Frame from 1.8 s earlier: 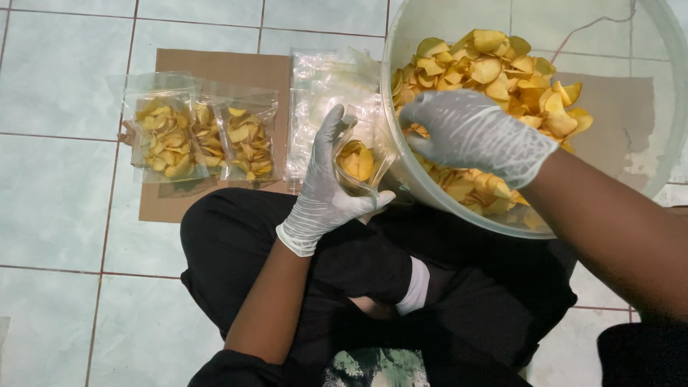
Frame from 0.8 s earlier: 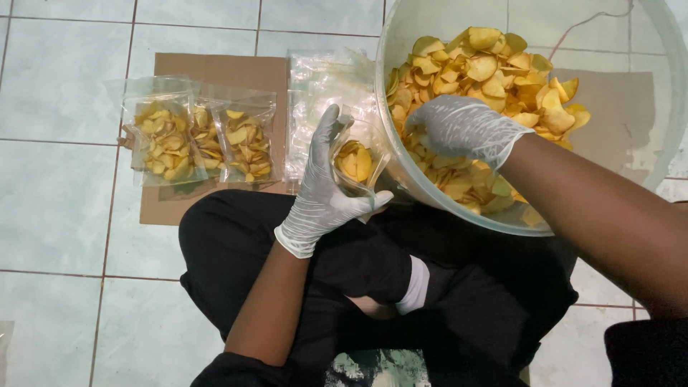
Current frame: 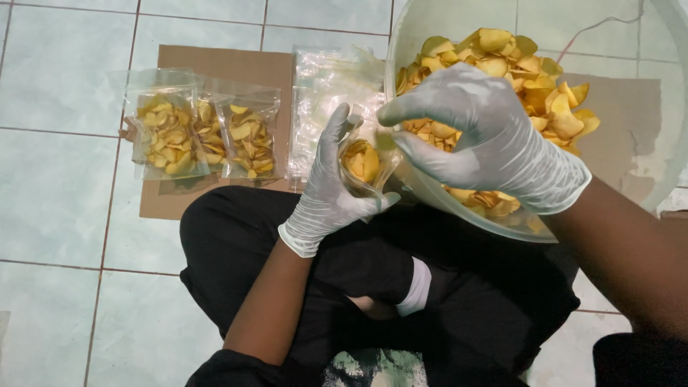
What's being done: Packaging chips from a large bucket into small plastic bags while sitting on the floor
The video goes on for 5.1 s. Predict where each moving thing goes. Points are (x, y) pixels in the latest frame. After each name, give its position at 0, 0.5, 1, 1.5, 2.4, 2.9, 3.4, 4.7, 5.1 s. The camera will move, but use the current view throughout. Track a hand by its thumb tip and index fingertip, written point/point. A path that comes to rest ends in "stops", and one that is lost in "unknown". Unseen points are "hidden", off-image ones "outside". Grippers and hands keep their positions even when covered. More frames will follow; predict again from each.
yellow chip: hidden hidden hidden hidden hidden hidden hidden (416, 128) (427, 138)
right hand: (393, 127)/(385, 120) (426, 108)/(403, 105) (415, 156)/(404, 148) (419, 97)/(417, 106) (421, 96)/(429, 104) (395, 156)/(399, 147) (394, 154)/(404, 147) (419, 113)/(401, 113) (421, 123)/(403, 129)

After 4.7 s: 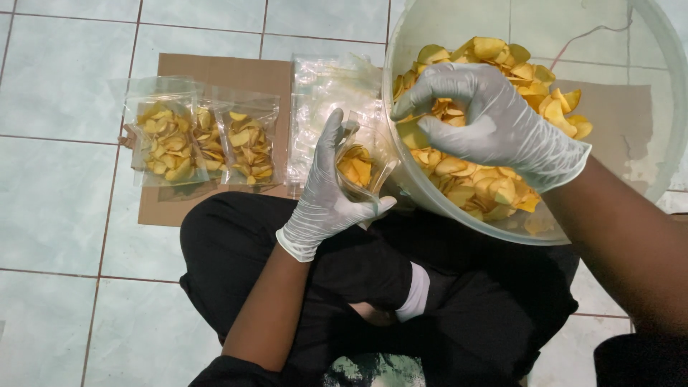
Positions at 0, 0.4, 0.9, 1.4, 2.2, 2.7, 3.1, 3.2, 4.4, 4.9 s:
yellow chip: (412, 133) (422, 143) (398, 158) hidden hidden hidden hidden hidden hidden hidden
yellow chip: hidden hidden hidden hidden hidden hidden hidden (420, 127) (425, 103) (380, 142)
right hand: (415, 119)/(397, 119) (417, 128)/(399, 135) (401, 146)/(388, 138) (414, 131)/(405, 135) (407, 171)/(404, 156) (409, 170)/(408, 160) (410, 155)/(407, 147) (410, 143)/(403, 133) (434, 103)/(425, 99) (389, 142)/(392, 135)

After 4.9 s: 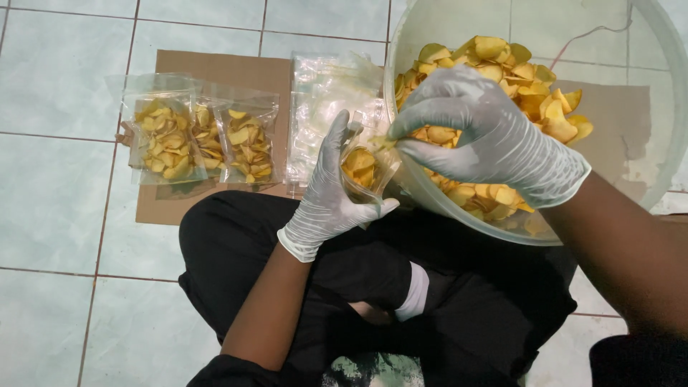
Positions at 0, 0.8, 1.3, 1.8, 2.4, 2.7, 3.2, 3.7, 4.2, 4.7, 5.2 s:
yellow chip: hidden hidden hidden hidden (418, 132) (445, 92) (383, 146) hidden hidden hidden hidden
right hand: (392, 142)/(395, 135) (415, 180)/(403, 155) (415, 183)/(412, 169) (412, 175)/(411, 165) (411, 146)/(403, 136) (428, 101)/(427, 99) (378, 149)/(381, 133) (383, 156)/(380, 134) (413, 139)/(398, 123) (445, 158)/(436, 154) (415, 140)/(410, 136)

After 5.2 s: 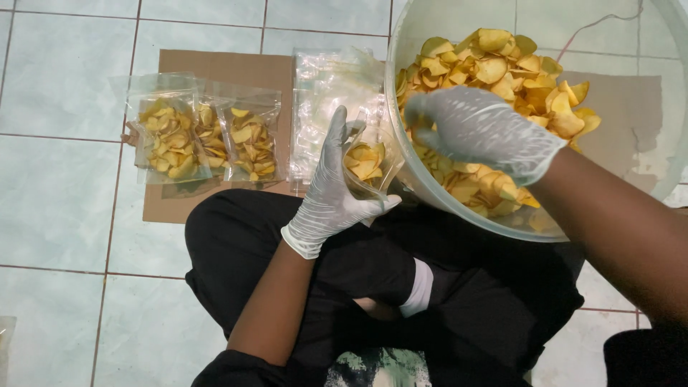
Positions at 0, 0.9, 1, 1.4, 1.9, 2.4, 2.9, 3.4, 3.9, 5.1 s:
small clear zip bag of chips: (368, 164) (370, 167) (370, 167) (372, 167) (372, 168) (370, 168) (371, 167) (371, 167) (372, 167) (333, 162)
yellow chip: hidden hidden hidden hidden hidden hidden (417, 121) (392, 144) (372, 172) hidden
left hand: (399, 204)/(338, 112) (399, 205)/(340, 112) (399, 203)/(340, 112) (401, 204)/(342, 111) (401, 205)/(339, 108) (400, 204)/(338, 108) (400, 203)/(342, 110) (399, 204)/(342, 112) (400, 202)/(342, 111) (388, 189)/(280, 122)
right hand: (417, 135)/(412, 131) (406, 127)/(406, 92) (423, 106)/(411, 89) (419, 180)/(399, 141) (409, 181)/(395, 151) (406, 177)/(392, 157) (418, 122)/(405, 115) (401, 135)/(387, 130) (389, 148)/(369, 125) (404, 201)/(400, 166)

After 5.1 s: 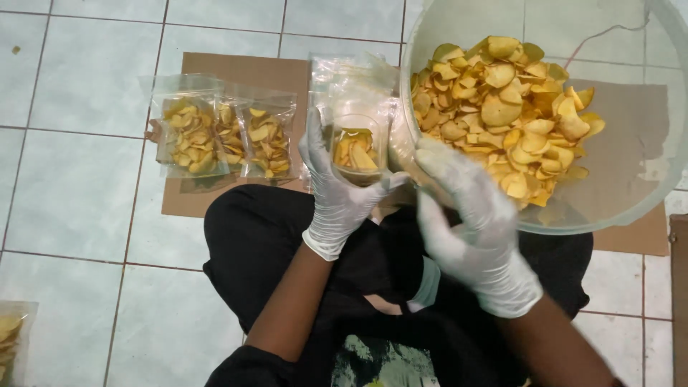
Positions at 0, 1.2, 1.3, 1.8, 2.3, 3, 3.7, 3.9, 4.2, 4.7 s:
small clear zip bag of chips: (357, 153) (356, 169) (354, 163) (357, 164) (350, 161) (353, 164) (353, 166) (358, 165) (344, 166) (344, 165)
left hand: (407, 180)/(309, 113) (363, 190)/(349, 120) (365, 204)/(351, 116) (353, 169)/(340, 122) (325, 144)/(330, 126) (370, 194)/(352, 130) (323, 145)/(338, 133) (354, 159)/(366, 131) (320, 146)/(343, 126) (315, 144)/(332, 126)
right hand: (425, 188)/(425, 153) (377, 157)/(380, 152) (381, 154)/(378, 148) (393, 160)/(391, 153) (388, 158)/(385, 147) (383, 152)/(373, 145) (378, 153)/(374, 148) (369, 156)/(371, 148) (384, 152)/(380, 148) (382, 152)/(379, 149)

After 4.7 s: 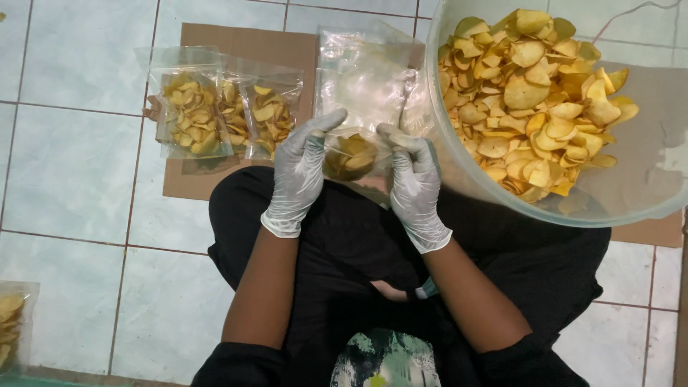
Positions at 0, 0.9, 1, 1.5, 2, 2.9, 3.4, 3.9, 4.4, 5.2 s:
left hand: (322, 134)/(339, 113) (368, 157)/(352, 125) (371, 158)/(356, 127) (364, 162)/(341, 104) (365, 159)/(349, 113) (352, 156)/(335, 113) (350, 155)/(330, 112) (359, 164)/(345, 117) (357, 161)/(340, 108) (350, 153)/(322, 95)
right hand: (393, 143)/(389, 139) (371, 159)/(397, 125) (370, 158)/(398, 125) (369, 154)/(397, 127) (374, 153)/(399, 136) (381, 150)/(405, 145) (382, 152)/(387, 144) (367, 160)/(376, 150) (369, 159)/(378, 151) (378, 155)/(385, 146)

